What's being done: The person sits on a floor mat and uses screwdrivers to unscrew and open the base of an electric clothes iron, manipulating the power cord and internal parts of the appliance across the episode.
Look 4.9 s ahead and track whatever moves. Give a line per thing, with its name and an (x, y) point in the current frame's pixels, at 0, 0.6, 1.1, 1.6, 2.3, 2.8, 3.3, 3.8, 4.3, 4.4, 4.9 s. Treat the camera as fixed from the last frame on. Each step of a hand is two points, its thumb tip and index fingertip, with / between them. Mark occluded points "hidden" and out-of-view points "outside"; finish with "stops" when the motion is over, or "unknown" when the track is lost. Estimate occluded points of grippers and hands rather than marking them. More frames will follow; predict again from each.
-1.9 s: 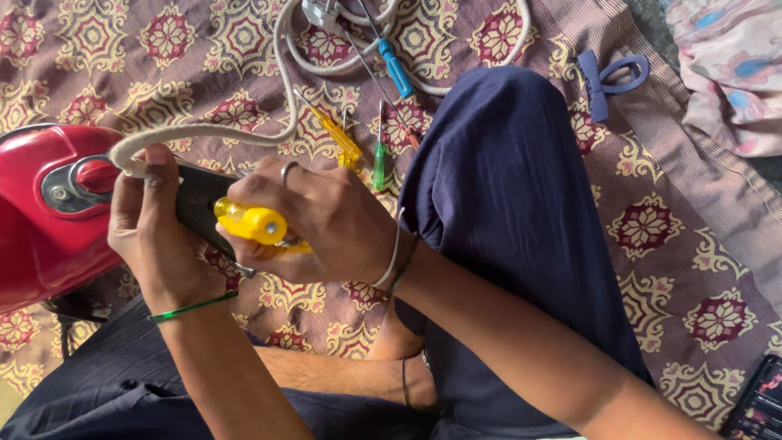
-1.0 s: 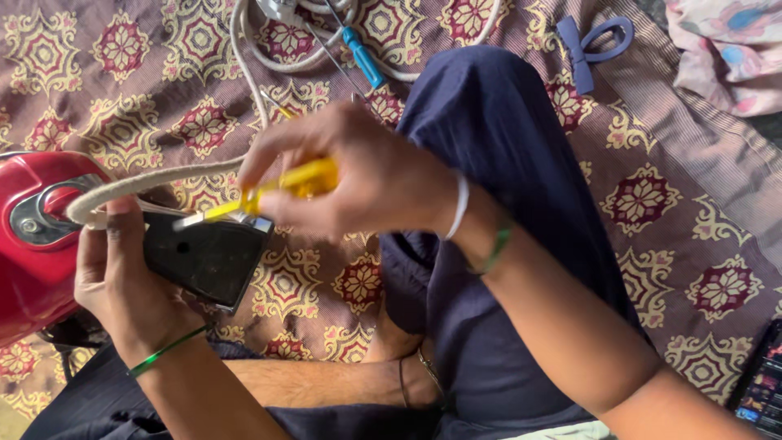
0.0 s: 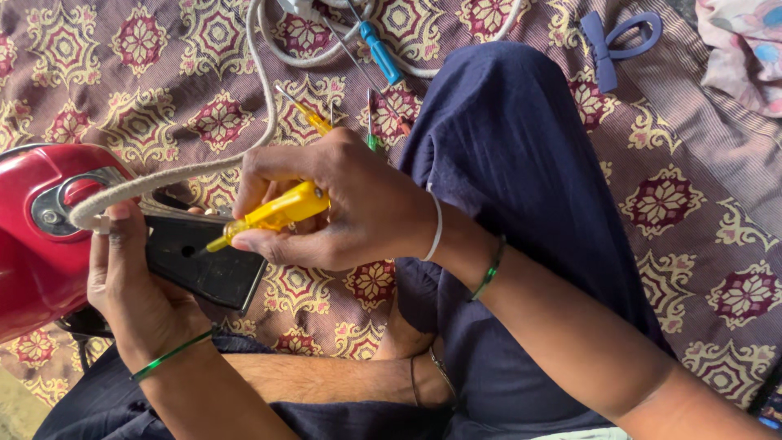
black and chrome clothes iron with cord: (195, 251) (189, 247) (186, 243) (188, 237) (187, 235) (222, 219) (192, 126) (196, 131) (194, 137) stops
yellow tester screwdriver: (271, 215) (260, 233) (251, 251) (257, 239) (253, 249) hidden hidden hidden (281, 201) (282, 202) (272, 199)
left hand: (119, 208)/(126, 196) (123, 200)/(129, 190) (144, 195)/(145, 190) (148, 194)/(143, 189) (146, 190)/(147, 189) (183, 170)/(169, 188) (222, 100)/(192, 98) (225, 136)/(176, 127) (224, 146)/(174, 135) (219, 145)/(178, 137) (216, 143)/(182, 138)
right hand: (245, 249)/(257, 224) (237, 262)/(252, 232) (240, 277)/(224, 232) (242, 263)/(239, 227) (241, 278)/(229, 228) (280, 220)/(265, 198) (302, 171)/(289, 151) (297, 197)/(288, 180) (282, 222)/(286, 182) (279, 212)/(277, 185) (271, 209)/(279, 208)

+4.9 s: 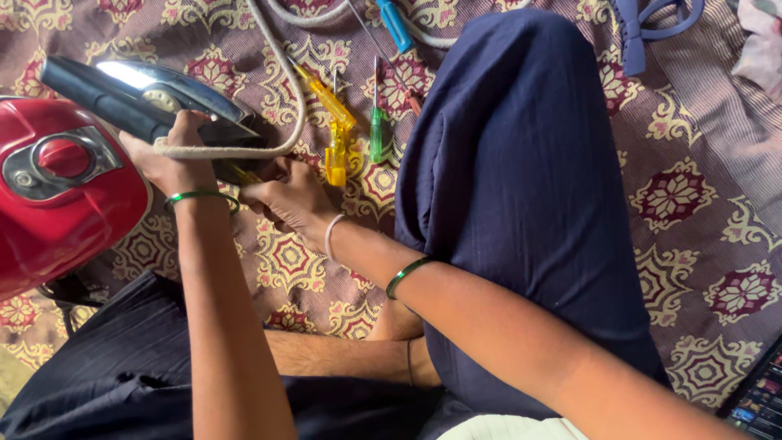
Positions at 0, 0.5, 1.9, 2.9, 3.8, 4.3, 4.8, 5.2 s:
black and chrome clothes iron with cord: (156, 106) (157, 107) (155, 112) (158, 119) (145, 124) (161, 111) (152, 113) (153, 116)
yellow tester screwdriver: (248, 178) (247, 170) (250, 182) (263, 186) (245, 196) (241, 182) (249, 180) (256, 182)
left hand: (185, 113)/(146, 105) (188, 112)/(146, 109) (178, 117)/(126, 111) (190, 116)/(137, 106) (176, 129)/(144, 121) (180, 115)/(140, 107) (182, 112)/(146, 107) (183, 111)/(149, 111)
right hand: (247, 189)/(255, 188) (270, 185)/(265, 159) (250, 203)/(260, 178) (256, 196)/(268, 172) (242, 192)/(241, 200) (247, 189)/(252, 189) (247, 193)/(251, 180) (248, 167)/(258, 187)

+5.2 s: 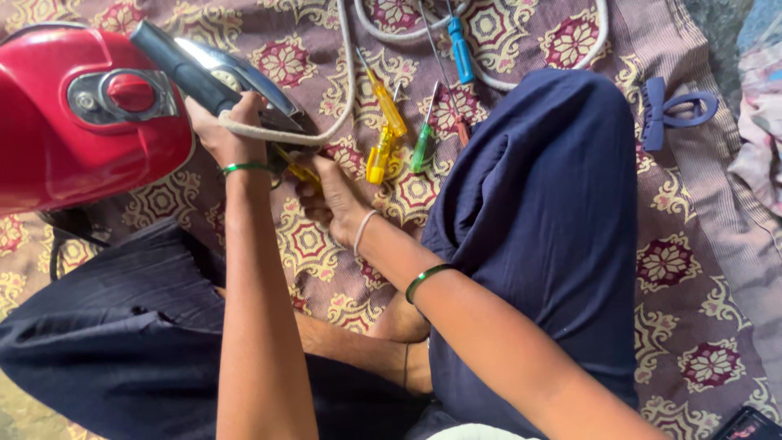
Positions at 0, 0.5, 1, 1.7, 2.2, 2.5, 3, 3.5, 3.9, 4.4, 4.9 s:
black and chrome clothes iron with cord: (220, 88) (219, 85) (217, 91) (214, 97) (224, 101) (215, 75) (187, 91) (225, 69) (244, 71) (278, 163) (238, 166)
yellow tester screwdriver: (299, 171) (291, 156) (293, 176) (294, 177) (361, 160) (373, 158) (372, 144) (376, 133) (377, 97) (384, 59) (348, 104)
left hand: (249, 92)/(218, 83) (245, 88)/(213, 80) (245, 96)/(210, 84) (241, 104)/(207, 91) (289, 140)/(212, 91) (312, 145)/(245, 114) (309, 145)/(241, 124) (309, 145)/(275, 112) (339, 143)/(271, 106) (237, 150)/(243, 141) (134, 157)/(201, 149)
right hand: (297, 155)/(299, 176) (302, 178)/(312, 147) (287, 166)/(287, 176) (293, 165)/(288, 179) (355, 169)/(380, 157) (383, 164)/(397, 153) (384, 150)/(392, 144) (370, 140)/(393, 135) (355, 97)/(373, 103) (385, 63)/(364, 55) (333, 120)/(335, 88)

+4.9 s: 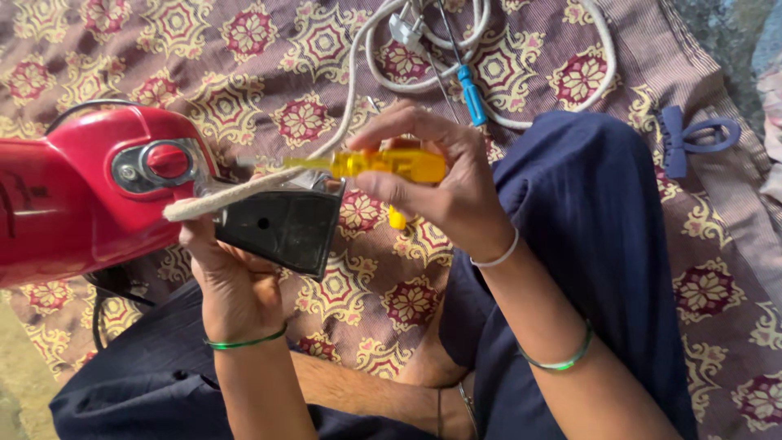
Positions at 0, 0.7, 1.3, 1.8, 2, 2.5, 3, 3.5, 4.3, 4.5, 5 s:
black and chrome clothes iron with cord: (269, 220) (240, 223) (258, 218) (263, 216) (260, 218) (272, 218) (269, 215) (256, 222) (240, 230) (240, 228) (252, 222)
yellow tester screwdriver: (373, 164) (486, 89) (416, 100) stops
yellow tester screwdriver: (397, 213) (397, 213) (397, 213) (383, 171) (361, 154) (363, 201) (331, 256) (327, 282) (342, 228) (336, 255) (310, 279)
left hand: (177, 222)/(235, 207) (130, 226)/(194, 177) (161, 222)/(202, 174) (168, 204)/(217, 181) (167, 206)/(215, 184) (183, 201)/(230, 191) (182, 214)/(225, 189) (158, 225)/(203, 185) (133, 234)/(185, 184) (137, 235)/(181, 183) (155, 229)/(202, 184)
right hand: (360, 181)/(361, 153) (471, 101)/(477, 60) (410, 202)/(408, 177) (375, 178)/(388, 162) (378, 150)/(374, 136) (405, 172)/(393, 173) (329, 268)/(327, 239) (324, 295)/(320, 269) (344, 232)/(340, 229) (331, 276)/(323, 245) (309, 302)/(302, 279)

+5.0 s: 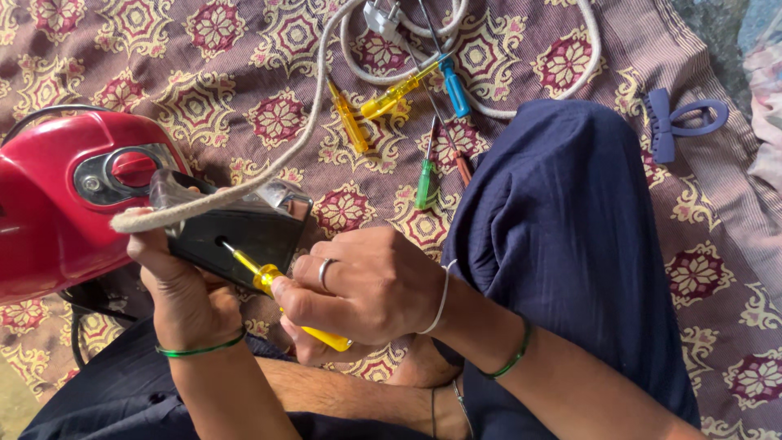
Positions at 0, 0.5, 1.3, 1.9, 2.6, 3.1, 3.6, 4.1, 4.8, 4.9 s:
black and chrome clothes iron with cord: (230, 230) (249, 228) (258, 199) (242, 169) (224, 141) stops
yellow tester screwdriver: (287, 296) (308, 283) (353, 216) (326, 213) (297, 209) (294, 215) (287, 221) (296, 221) (303, 218) (310, 226)
left hand: (122, 246)/(174, 192) (171, 217)/(208, 204) (289, 175)/(249, 171) (246, 146)/(254, 152) (223, 132)/(221, 143) (222, 131)/(223, 130) stops
right hand: (290, 316)/(281, 294) (308, 297)/(310, 278) (359, 222)/(361, 203) (349, 221)/(339, 197) (322, 224)/(313, 196) (311, 236)/(312, 224) (295, 226)/(282, 237) (290, 232)/(292, 219) (304, 219)/(300, 217) (305, 214)/(296, 222)

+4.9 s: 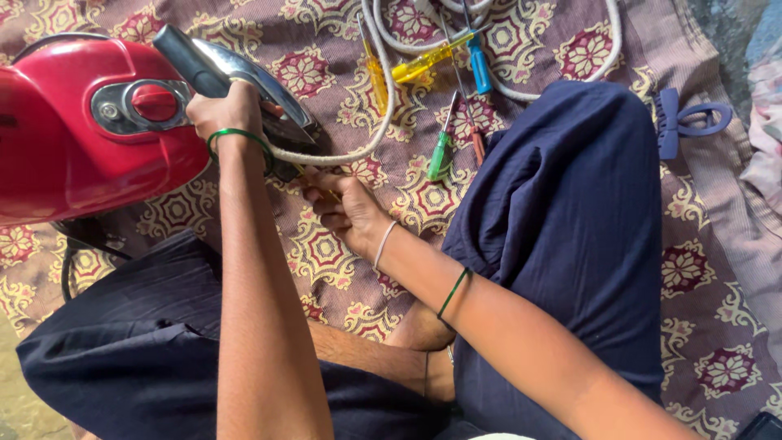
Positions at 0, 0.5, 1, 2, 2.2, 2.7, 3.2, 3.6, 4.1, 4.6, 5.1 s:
black and chrome clothes iron with cord: (242, 92) (243, 92) (239, 91) (280, 127) (284, 136) (301, 129) (298, 127) (269, 101) outside (241, 36) (210, 19)
yellow tester screwdriver: (320, 189) (313, 174) (327, 201) (339, 197) (356, 187) (401, 172) (390, 197) (427, 187) hidden (331, 16) outside
left hand: (240, 84)/(242, 81) (241, 81)/(246, 88) (241, 82)/(249, 89) (285, 109)/(281, 118) (312, 120)/(277, 121) (357, 162)/(291, 133) (319, 121)/(272, 119) (235, 60)/(229, 64) outside (186, 1)/outside outside
right hand: (316, 176)/(307, 184) (305, 184)/(313, 169) (313, 181)/(313, 187) (344, 206)/(347, 199) (354, 189)/(356, 188) (381, 184)/(385, 168) (374, 205)/(369, 174) (407, 198)/(405, 168) outside (320, 47)/(310, 7) (212, 44)/outside

